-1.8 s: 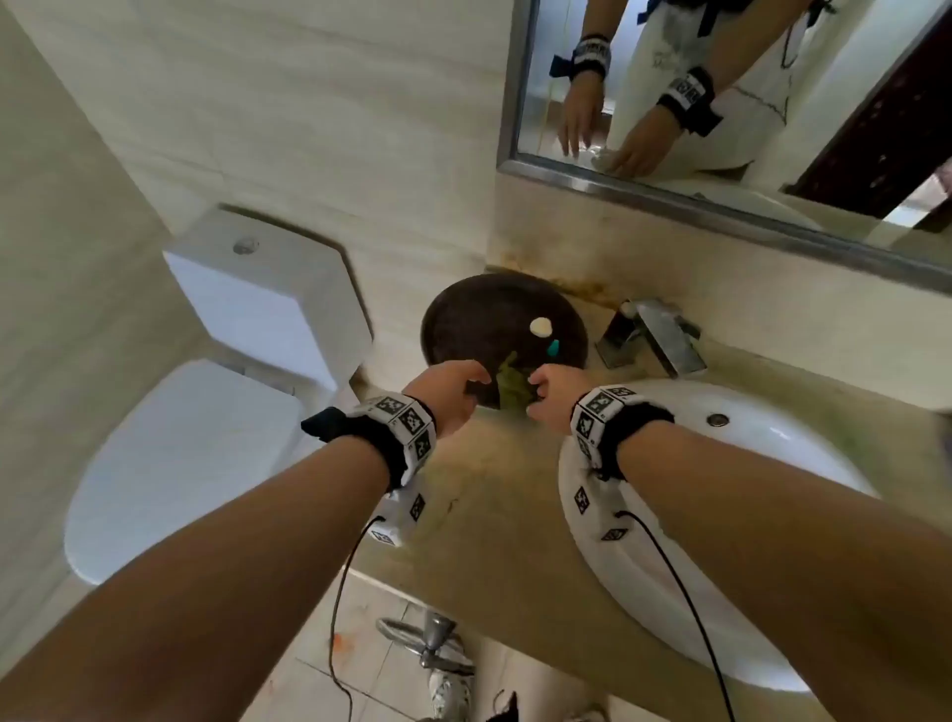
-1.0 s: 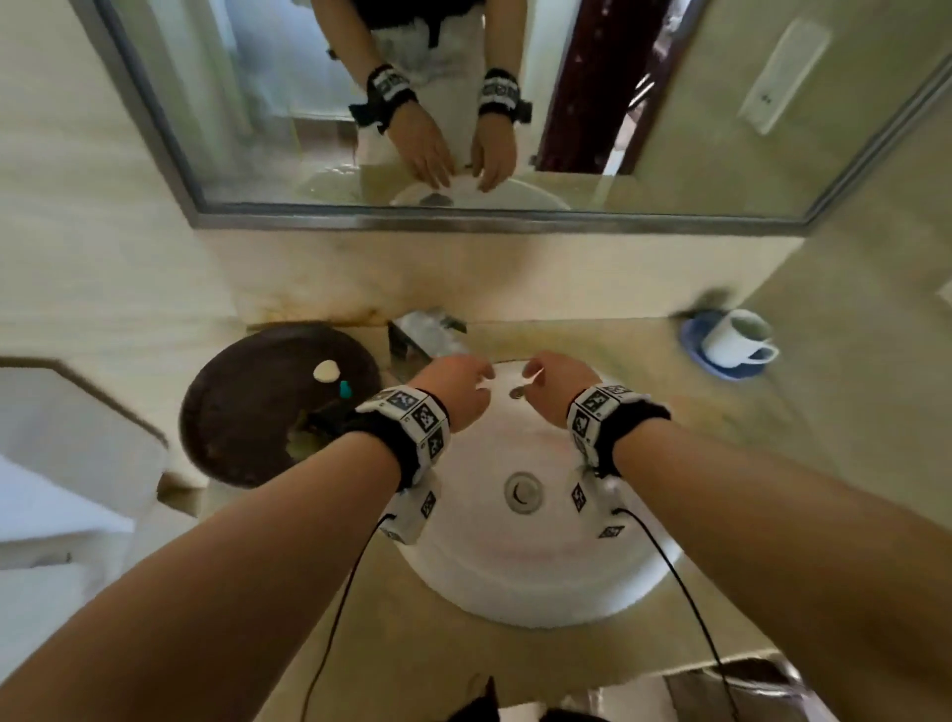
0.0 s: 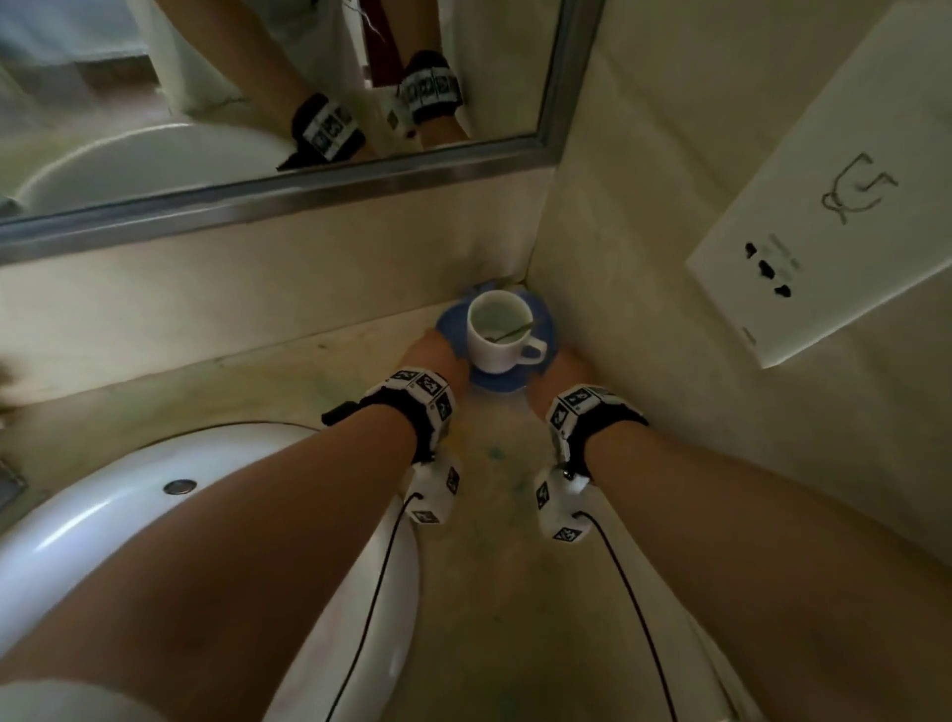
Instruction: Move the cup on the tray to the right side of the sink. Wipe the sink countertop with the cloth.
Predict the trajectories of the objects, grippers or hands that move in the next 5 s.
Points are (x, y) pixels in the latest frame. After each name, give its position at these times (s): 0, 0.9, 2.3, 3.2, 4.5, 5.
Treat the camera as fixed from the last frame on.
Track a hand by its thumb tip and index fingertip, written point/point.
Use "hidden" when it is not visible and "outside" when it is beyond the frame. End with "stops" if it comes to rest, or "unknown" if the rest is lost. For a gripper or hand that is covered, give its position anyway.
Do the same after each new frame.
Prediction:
white cup with blue saucer: (498, 336) (279, 356) outside outside stops
left hand: (472, 347)/(460, 356) (216, 387)/(227, 380) outside outside outside outside
right hand: (538, 353)/(538, 348) (345, 387)/(373, 363) outside outside outside outside

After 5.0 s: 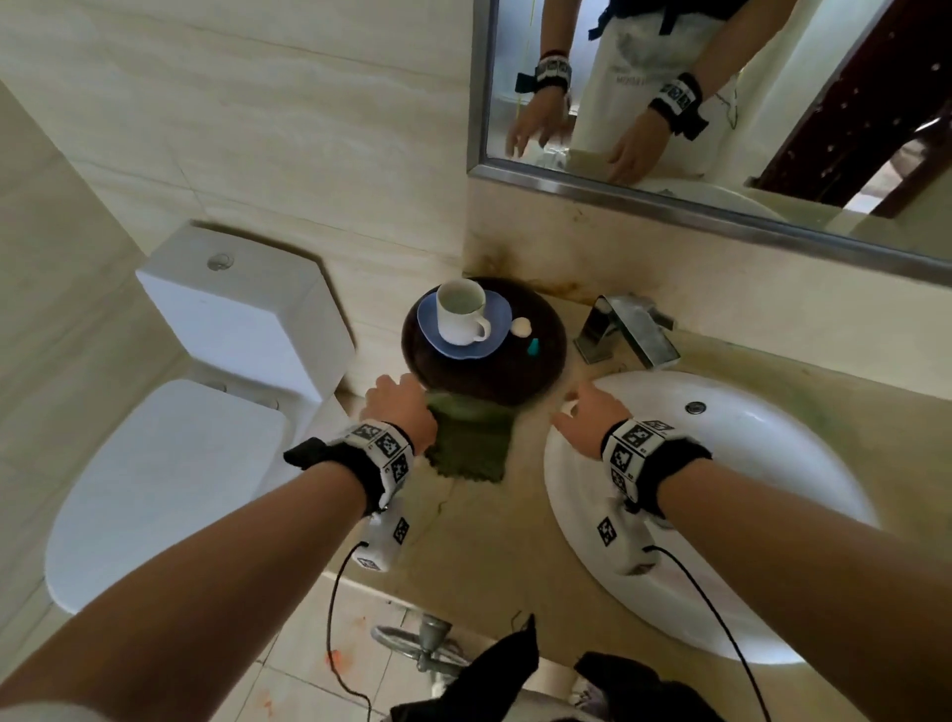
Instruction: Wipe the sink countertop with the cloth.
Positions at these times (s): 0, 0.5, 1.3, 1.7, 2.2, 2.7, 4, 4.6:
dark green cloth: (469, 435) (478, 437) (452, 461) (465, 499) (493, 458) (493, 523) (432, 562) (436, 517)
left hand: (423, 410)/(415, 393) (465, 443)/(506, 439) (471, 481)/(478, 434) (486, 522)/(486, 472) (507, 480)/(528, 427) (513, 559)/(541, 501) (482, 561)/(456, 507) (484, 518)/(463, 470)
right hand: (552, 409)/(566, 394) (546, 468)/(588, 429) (547, 467)/(587, 427) (545, 470)/(584, 429) (546, 468)/(590, 425) (547, 468)/(588, 423) (546, 467)/(579, 425) (547, 463)/(589, 421)

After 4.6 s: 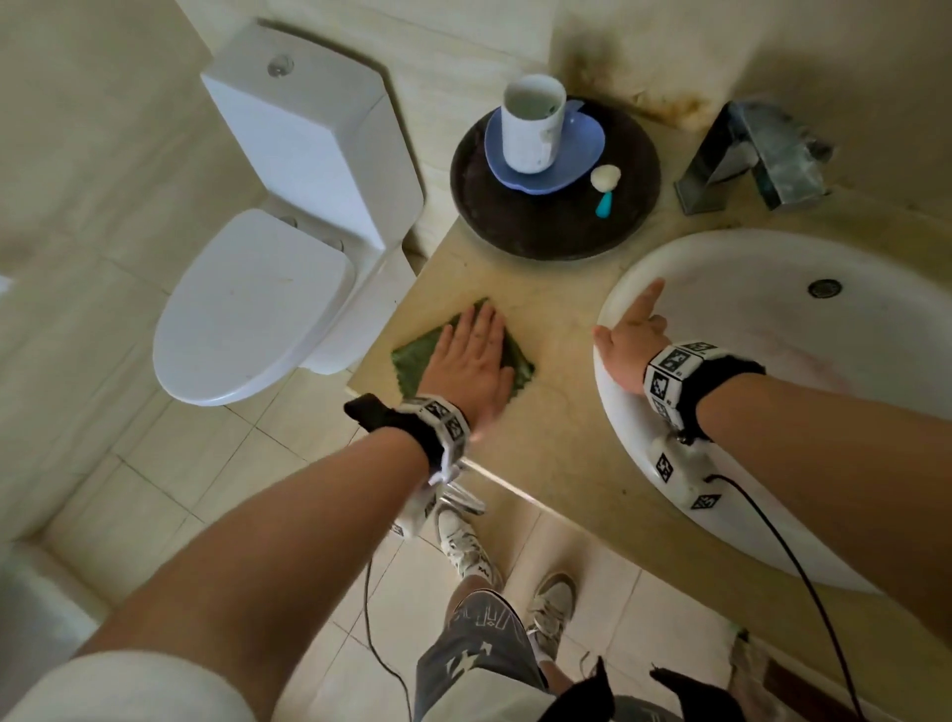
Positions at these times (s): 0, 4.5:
dark green cloth: (463, 357) (466, 325)
left hand: (515, 369)/(502, 315) (492, 341)/(477, 286)
right hand: (602, 323)/(667, 281) (596, 356)/(620, 298)

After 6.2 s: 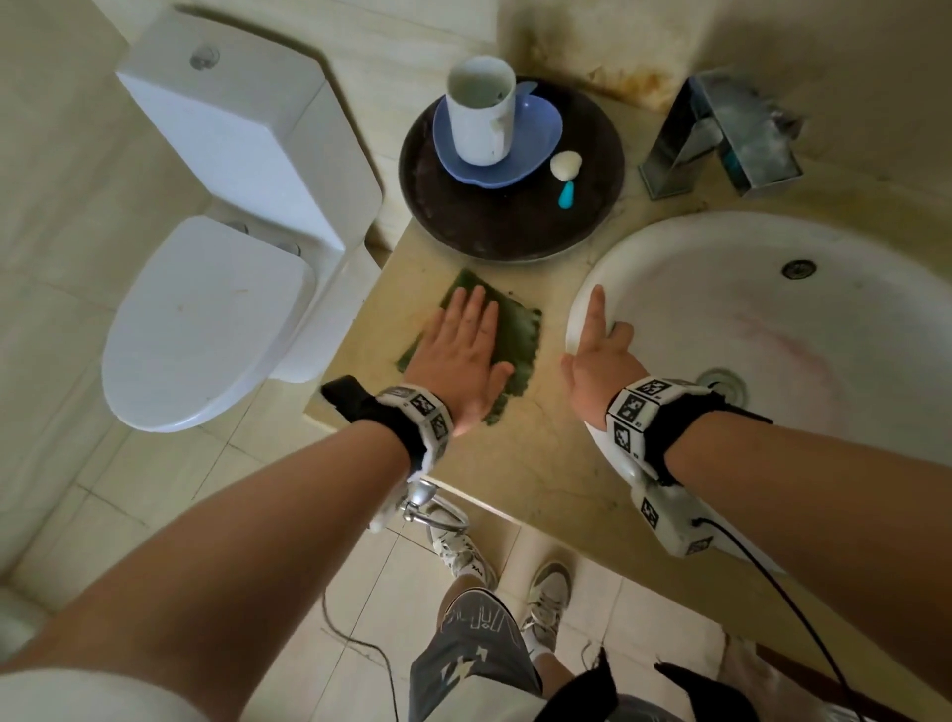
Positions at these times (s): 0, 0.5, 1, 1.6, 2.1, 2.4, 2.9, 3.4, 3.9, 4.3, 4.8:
dark green cloth: (479, 341) (418, 393) (501, 396) (441, 367) (490, 323) (523, 394) (529, 467) (544, 471) (681, 573) (638, 541) (889, 649)
left hand: (512, 362)/(492, 301) (445, 412)/(428, 351) (536, 424)/(518, 355) (476, 381)/(449, 321) (523, 334)/(507, 276) (566, 415)/(549, 352) (513, 471)/(518, 396) (507, 491)/(529, 405) (561, 543)/(600, 466) (578, 525)/(613, 473) (631, 582)/(662, 525)
right hand: (581, 363)/(579, 327) (570, 358)/(596, 292) (598, 368)/(583, 337) (571, 356)/(596, 288) (571, 362)/(593, 291) (571, 354)/(604, 287) (534, 477)/(557, 400) (517, 470)/(547, 414) (646, 575)/(678, 529) (592, 563)/(619, 512) (866, 637)/(893, 592)

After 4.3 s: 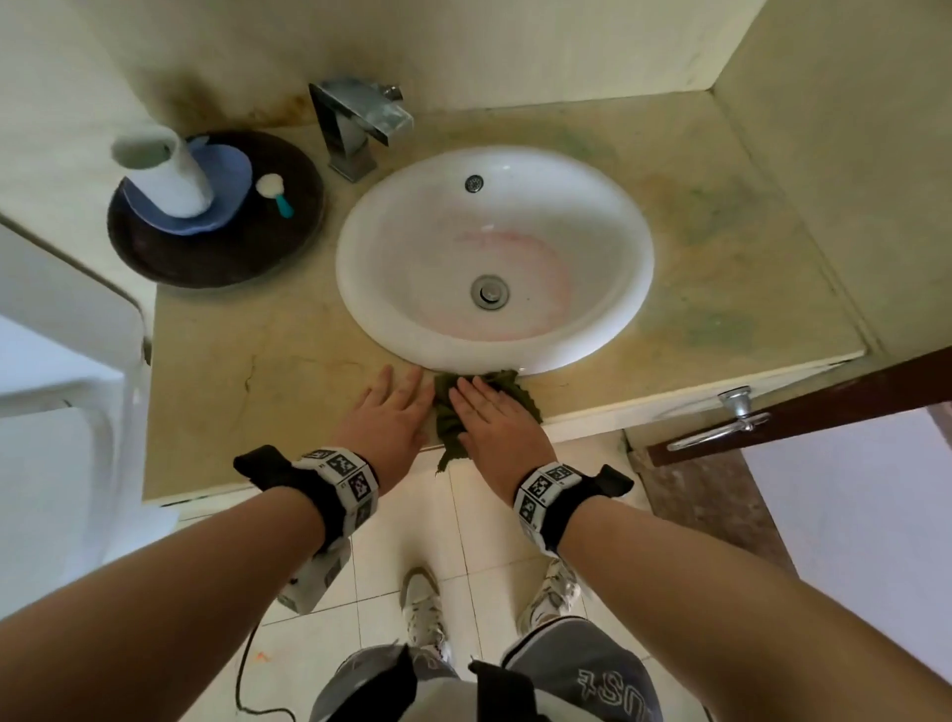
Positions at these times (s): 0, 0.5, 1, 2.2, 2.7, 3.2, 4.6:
dark green cloth: (480, 411) (643, 369) (660, 353) (706, 316) (790, 326) (796, 363) (688, 269)
left hand: (430, 425)/(432, 375) (486, 435)/(483, 386) (600, 415)/(593, 372) (685, 365)/(672, 309) (683, 370)/(670, 314) (689, 368)/(676, 312) (698, 361)/(674, 289)
right hand: (462, 448)/(458, 401) (628, 370)/(627, 337) (639, 359)/(642, 316) (679, 325)/(690, 282) (771, 325)/(795, 292) (804, 383)/(786, 350) (671, 276)/(664, 237)

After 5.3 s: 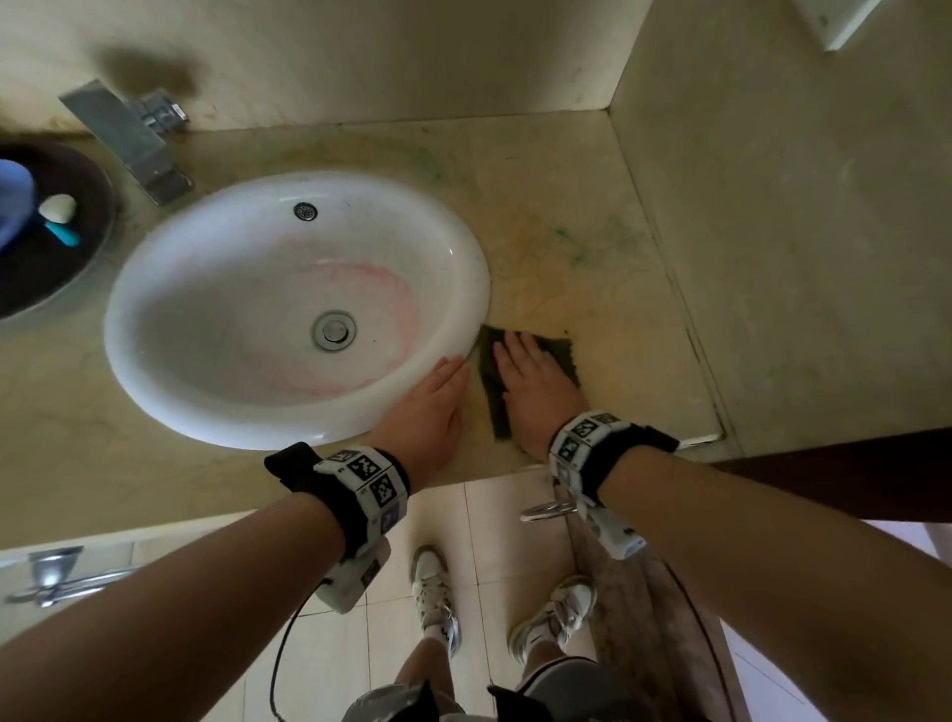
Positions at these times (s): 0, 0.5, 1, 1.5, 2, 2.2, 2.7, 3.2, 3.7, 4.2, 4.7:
dark green cloth: (525, 377) (604, 429) (647, 368) (614, 264) (539, 243) (523, 268) (570, 398) (580, 318) (541, 448) (557, 396) (537, 386)
left hand: (459, 396)/(466, 354) (500, 420)/(493, 367) (534, 412)/(516, 327) (532, 408)/(516, 328) (529, 404)/(516, 326) (526, 407)/(507, 315) (511, 436)/(498, 336) (510, 434)/(495, 334) (511, 396)/(494, 349) (513, 385)/(500, 343) (556, 411)/(563, 364)
right hand: (504, 392)/(500, 343) (582, 442)/(594, 385) (621, 354)/(673, 326) (589, 261)/(632, 229) (518, 256)/(516, 209) (509, 287)/(490, 238) (549, 428)/(541, 364) (548, 339)/(566, 282) (537, 511)/(515, 451) (577, 402)/(558, 366) (578, 405)/(596, 355)

